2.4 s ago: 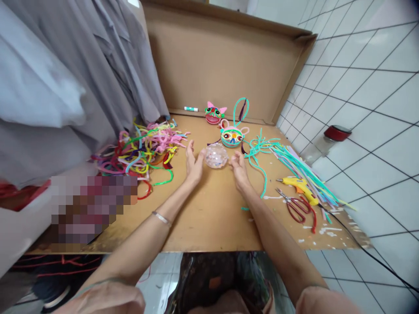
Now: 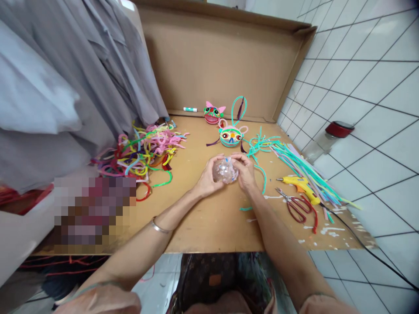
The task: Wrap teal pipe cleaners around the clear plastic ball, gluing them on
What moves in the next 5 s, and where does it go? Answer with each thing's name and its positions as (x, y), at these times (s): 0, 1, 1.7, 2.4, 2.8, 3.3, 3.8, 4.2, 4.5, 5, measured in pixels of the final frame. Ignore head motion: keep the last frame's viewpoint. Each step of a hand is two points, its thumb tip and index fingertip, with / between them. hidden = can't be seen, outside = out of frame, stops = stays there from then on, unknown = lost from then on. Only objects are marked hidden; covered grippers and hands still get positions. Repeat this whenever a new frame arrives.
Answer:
clear plastic ball: (226, 170) (218, 169) (220, 170) (221, 178) (223, 179) (224, 178) (227, 177) (226, 177) (222, 180) (226, 177)
long teal pipe cleaner: (264, 178) hidden (246, 170) (242, 185) (207, 173) (214, 178) (217, 178) (218, 176) (212, 177) (227, 126)
bunch of short teal pipe cleaners: (261, 145) (261, 145) (261, 145) (261, 145) (261, 145) (253, 153) (274, 147) (263, 148) stops
left hand: (229, 183)/(224, 160) (215, 163)/(208, 155) (217, 166)/(216, 157) (208, 163)/(213, 157) (214, 164)/(220, 163) (216, 168)/(224, 170) (219, 171)/(226, 171) (219, 169)/(226, 170) (219, 169)/(226, 169) (235, 188)/(231, 163)

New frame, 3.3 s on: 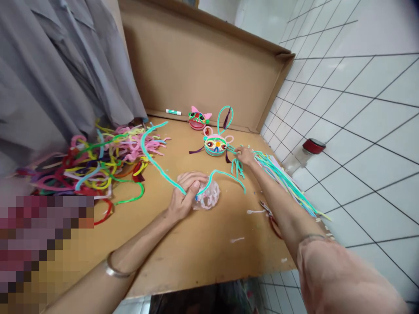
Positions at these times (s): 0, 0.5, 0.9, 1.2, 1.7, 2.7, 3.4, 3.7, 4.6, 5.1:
clear plastic ball: (207, 194) (210, 193) (209, 193) (205, 195) (210, 190) (205, 184) stops
long teal pipe cleaner: (194, 195) (198, 195) (199, 193) (194, 192) (215, 139) (210, 247) (212, 247) (214, 260) (225, 269) (232, 260)
bunch of short teal pipe cleaners: (238, 163) (258, 159) (249, 164) stops
left hand: (198, 183)/(207, 184) (201, 186)/(209, 185) (202, 183)/(210, 183) (201, 183)/(209, 182) (218, 204)/(215, 175) (208, 186)/(202, 168) (212, 192)/(204, 171) (208, 190)/(202, 167) stops
right hand: (238, 154)/(234, 152) (243, 159)/(246, 156) (251, 137)/(245, 144) (176, 166)/(178, 167) (205, 135)/(203, 148) (225, 174)/(224, 163) (224, 182)/(220, 181) (231, 175)/(229, 169) (216, 178)/(207, 172) (222, 180)/(212, 178)

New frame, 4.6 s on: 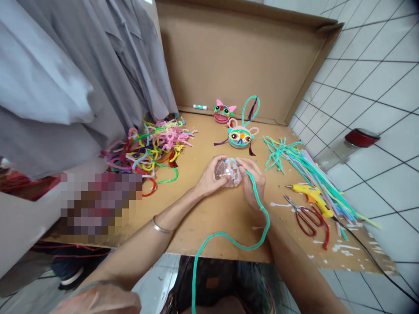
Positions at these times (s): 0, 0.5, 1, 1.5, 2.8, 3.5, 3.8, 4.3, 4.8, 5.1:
long teal pipe cleaner: (247, 248) (254, 242) (255, 242) (257, 247) (259, 247) (261, 250) (260, 248) stops
left hand: (229, 177)/(228, 159) (229, 178)/(228, 159) (225, 166)/(228, 163) (223, 163)/(221, 168) (227, 171)/(226, 172) (226, 171)/(223, 166) (226, 171)/(226, 164) (228, 172)/(227, 164) (229, 172)/(231, 164) (228, 172)/(232, 165)
right hand: (240, 166)/(232, 161) (247, 169)/(236, 167) (237, 173)/(233, 172) (245, 172)/(240, 172) (250, 168)/(243, 168) (238, 178)/(231, 178) (232, 180)/(227, 177) (238, 178)/(233, 178) stops

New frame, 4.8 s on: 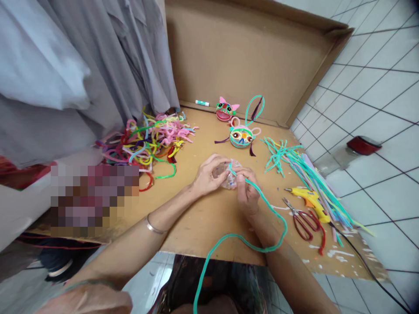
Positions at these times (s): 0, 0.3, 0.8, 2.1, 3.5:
left hand: (229, 172)/(232, 163) (229, 172)/(233, 165) (236, 196)/(236, 162) (234, 191)/(233, 160) (233, 190)/(235, 161)
right hand: (239, 178)/(233, 176) (242, 177)/(235, 176) (248, 170)/(241, 169) (252, 165)/(247, 165) (241, 170)/(235, 167)

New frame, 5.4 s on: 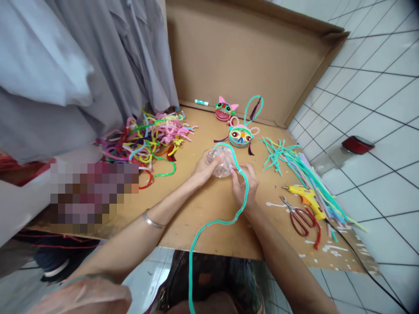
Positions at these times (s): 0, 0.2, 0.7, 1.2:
left hand: (222, 156)/(217, 152) (225, 159)/(214, 152) (224, 160)/(212, 152) (219, 148)/(226, 152)
right hand: (234, 171)/(230, 169) (236, 171)/(231, 170) (235, 167)/(238, 158) (236, 193)/(225, 182)

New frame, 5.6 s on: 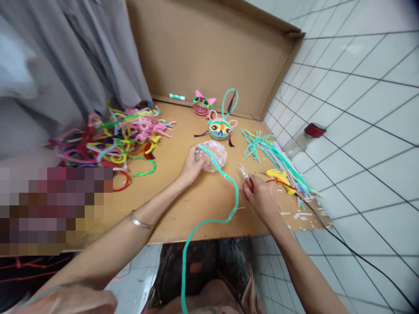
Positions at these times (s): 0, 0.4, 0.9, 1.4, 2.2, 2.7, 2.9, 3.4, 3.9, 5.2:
clear plastic ball: (212, 156) (214, 163) (217, 168) (219, 171) (220, 169) (217, 168) (217, 165) (218, 168) (219, 170) (220, 174)
long teal pipe cleaner: (221, 222) (223, 227) (225, 229) (229, 231) (232, 230) (238, 230) (242, 234) (244, 239) (244, 242) (244, 248)
red-handled scissors: (248, 181) (259, 199) (255, 198) stops
short red pipe cleaner: hidden hidden hidden (269, 186) (154, 156) stops
left hand: (209, 154)/(204, 148) (216, 168)/(212, 149) (219, 175)/(218, 154) (222, 180)/(223, 157) (222, 179)/(222, 154) (224, 178)/(219, 154) (224, 181)/(218, 151) (223, 183)/(219, 155) (223, 181)/(220, 153) (218, 168)/(219, 164)
right hand: (248, 185)/(247, 180) (269, 197)/(263, 192) (267, 204)/(261, 206) (275, 190)/(266, 188) (239, 140)/(234, 130) (222, 159)/(216, 159) (226, 163)/(221, 162) (229, 166)/(224, 165) (230, 164)/(225, 163) (233, 168)/(225, 164)

